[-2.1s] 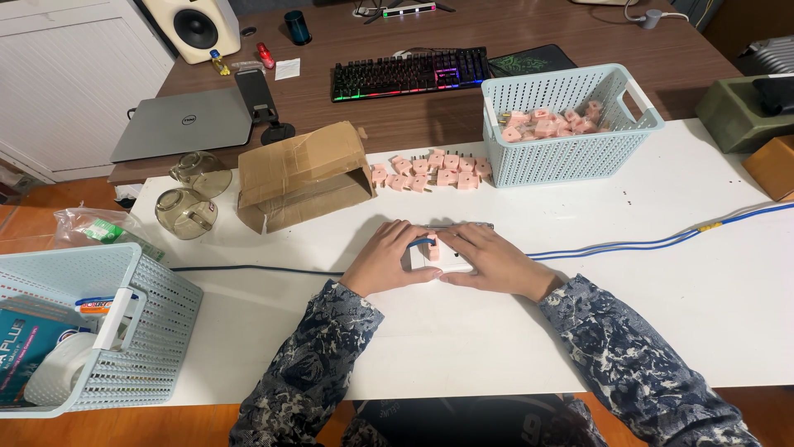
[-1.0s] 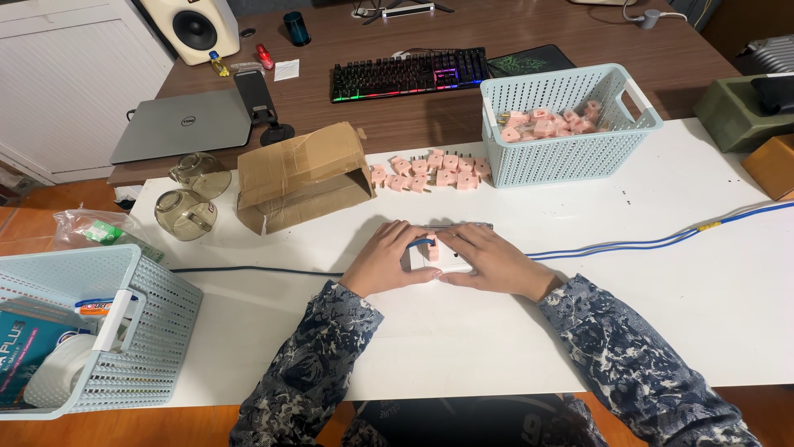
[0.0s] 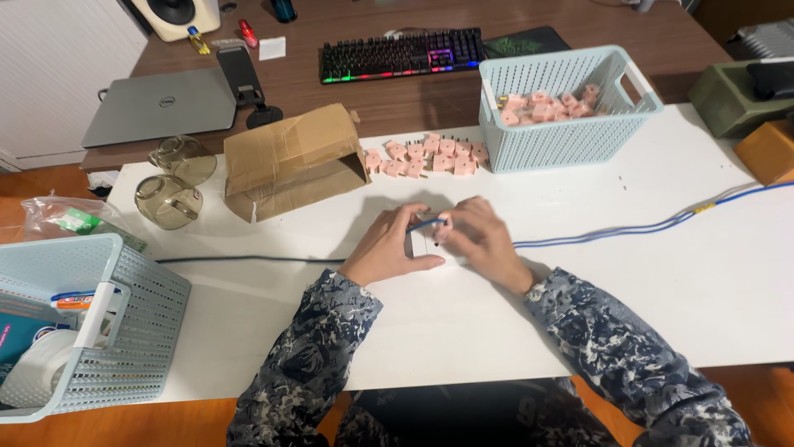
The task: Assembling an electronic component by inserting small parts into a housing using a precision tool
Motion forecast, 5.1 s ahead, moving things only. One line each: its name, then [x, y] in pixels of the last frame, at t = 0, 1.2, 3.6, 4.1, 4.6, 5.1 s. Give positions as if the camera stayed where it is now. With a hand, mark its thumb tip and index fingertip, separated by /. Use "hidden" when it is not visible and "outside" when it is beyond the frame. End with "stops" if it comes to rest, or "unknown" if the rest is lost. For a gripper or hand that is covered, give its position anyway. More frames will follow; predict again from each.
pink plug with blue cable: [443, 228] [456, 228] [463, 221] [460, 228] stops
left hand: [442, 267]/[425, 210] [437, 266]/[426, 214] [553, 391]/[626, 400] [605, 400]/[674, 394] [490, 275]/[498, 244] [439, 255]/[439, 204]
right hand: [439, 233]/[439, 219] [445, 236]/[448, 218] [447, 240]/[445, 216] [447, 243]/[442, 220] [447, 241]/[443, 219] [440, 265]/[437, 209]

